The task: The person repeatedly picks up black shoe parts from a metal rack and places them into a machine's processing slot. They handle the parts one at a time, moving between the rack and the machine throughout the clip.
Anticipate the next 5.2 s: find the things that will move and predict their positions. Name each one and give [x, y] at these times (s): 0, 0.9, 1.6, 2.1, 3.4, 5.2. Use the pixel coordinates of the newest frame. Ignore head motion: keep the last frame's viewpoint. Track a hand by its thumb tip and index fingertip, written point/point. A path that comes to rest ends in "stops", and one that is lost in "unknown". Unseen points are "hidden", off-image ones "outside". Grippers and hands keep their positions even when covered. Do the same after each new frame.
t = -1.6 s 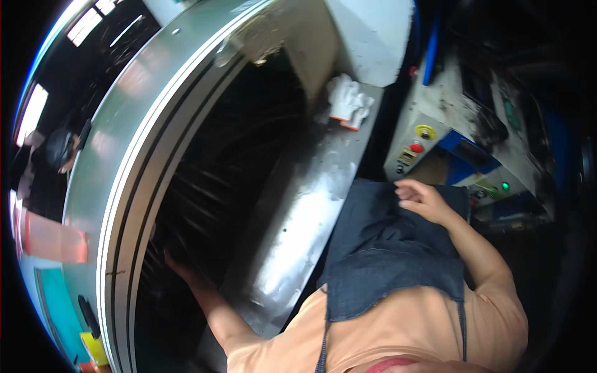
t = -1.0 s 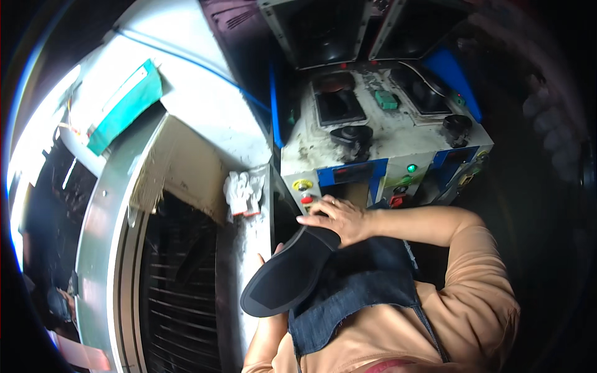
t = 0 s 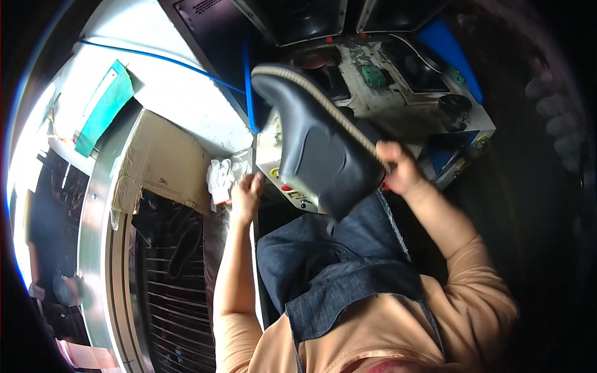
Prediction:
black ankle boot with tan welt: [317, 140] [320, 69] [316, 68] [318, 68] [316, 68] hidden
black ankle boot with tan welt: [417, 61] [417, 61] [417, 61] [417, 61] [417, 61] [433, 89]
left hand: [259, 174]/[261, 182] [260, 219]/[252, 220] [260, 218]/[252, 219] [260, 218]/[252, 218] [296, 190]/[295, 193] [275, 202]/[274, 206]
right hand: [383, 148]/[374, 151] [312, 71]/[323, 56] [311, 72]/[321, 56] [311, 73]/[323, 54] [392, 173]/[393, 174] [472, 86]/[465, 81]

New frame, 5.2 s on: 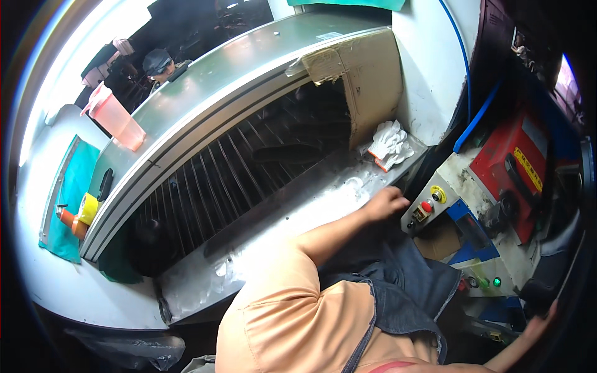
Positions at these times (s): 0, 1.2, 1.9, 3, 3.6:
black ankle boot with tan welt: [548, 272] [175, 213] hidden hidden hidden
left hand: [407, 202]/[401, 202] [184, 218]/[180, 211] [246, 194]/[244, 193] [300, 194]/[294, 195] [299, 196]/[293, 196]

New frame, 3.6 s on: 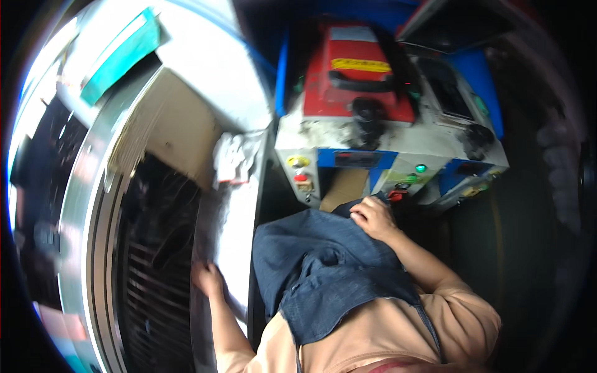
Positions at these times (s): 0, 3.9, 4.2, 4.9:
black ankle boot with tan welt: hidden [143, 310] [143, 310] [177, 293]
left hand: [209, 262]/[206, 266] [215, 258]/[210, 260] [166, 277]/[163, 283] [152, 274]/[139, 286]

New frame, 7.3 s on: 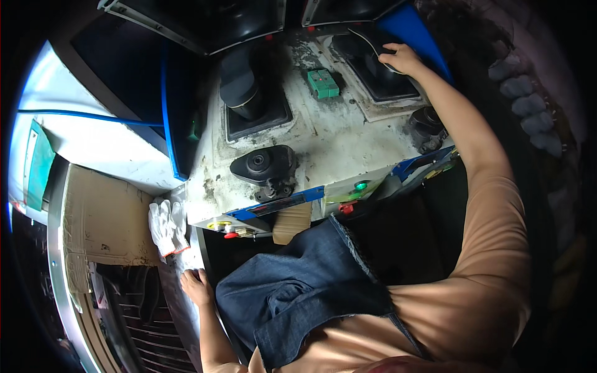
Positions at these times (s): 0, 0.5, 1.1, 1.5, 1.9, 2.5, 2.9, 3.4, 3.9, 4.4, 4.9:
black ankle boot with tan welt: [241, 86] [241, 86] [241, 86] [241, 86] [241, 86] [241, 86] [249, 88] [253, 99] [260, 115] [179, 314] outside
black ankle boot with tan welt: [371, 58] [373, 59] [411, 84] [411, 84] [411, 84] hidden hidden hidden hidden hidden hidden
left hand: [201, 269]/[195, 275] [201, 267]/[196, 271] [262, 232]/[259, 229] [356, 209]/[356, 200] [345, 216]/[345, 208] [204, 276]/[202, 281] [206, 282]/[203, 285] [209, 272]/[205, 275] [218, 271]/[217, 259] [184, 334]/[188, 318] outside
right hand: [379, 59]/[383, 47] [374, 57]/[381, 39] [461, 162]/[457, 163] [444, 167]/[446, 166] [436, 174]/[437, 176] [344, 182]/[335, 173] [248, 90]/[249, 69] unknown

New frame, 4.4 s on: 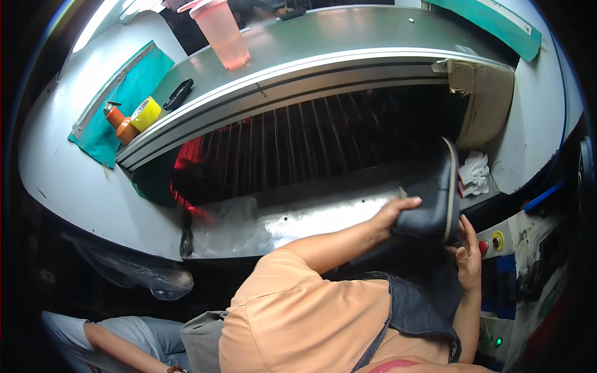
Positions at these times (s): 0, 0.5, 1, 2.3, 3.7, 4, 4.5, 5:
black ankle boot with tan welt: [431, 194] [258, 157] hidden hidden hidden hidden hidden hidden
left hand: [419, 200]/[426, 202] [255, 157]/[245, 156] [246, 142]/[237, 135] [415, 197]/[409, 193] stops
right hand: [464, 253]/[463, 219] [476, 268]/[470, 258] [462, 285]/[461, 276] [462, 303]/[463, 305] stops

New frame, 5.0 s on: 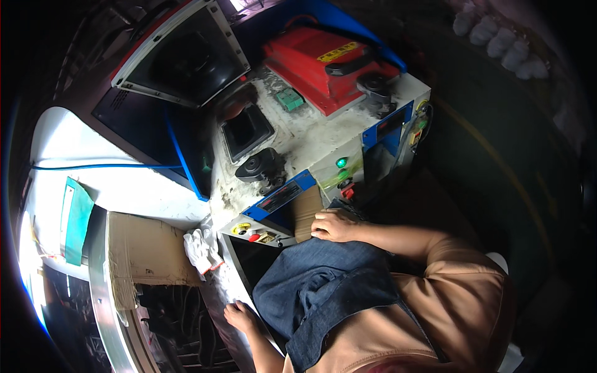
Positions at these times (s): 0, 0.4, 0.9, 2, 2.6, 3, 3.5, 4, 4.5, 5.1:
right hand: [313, 235]/[319, 230] [313, 235]/[319, 230] [314, 234]/[319, 230] [313, 234]/[319, 229] [313, 235]/[318, 231] [316, 233]/[322, 228] [317, 232]/[322, 228] [327, 220]/[327, 219] [314, 219]/[311, 216] [316, 220]/[315, 217]

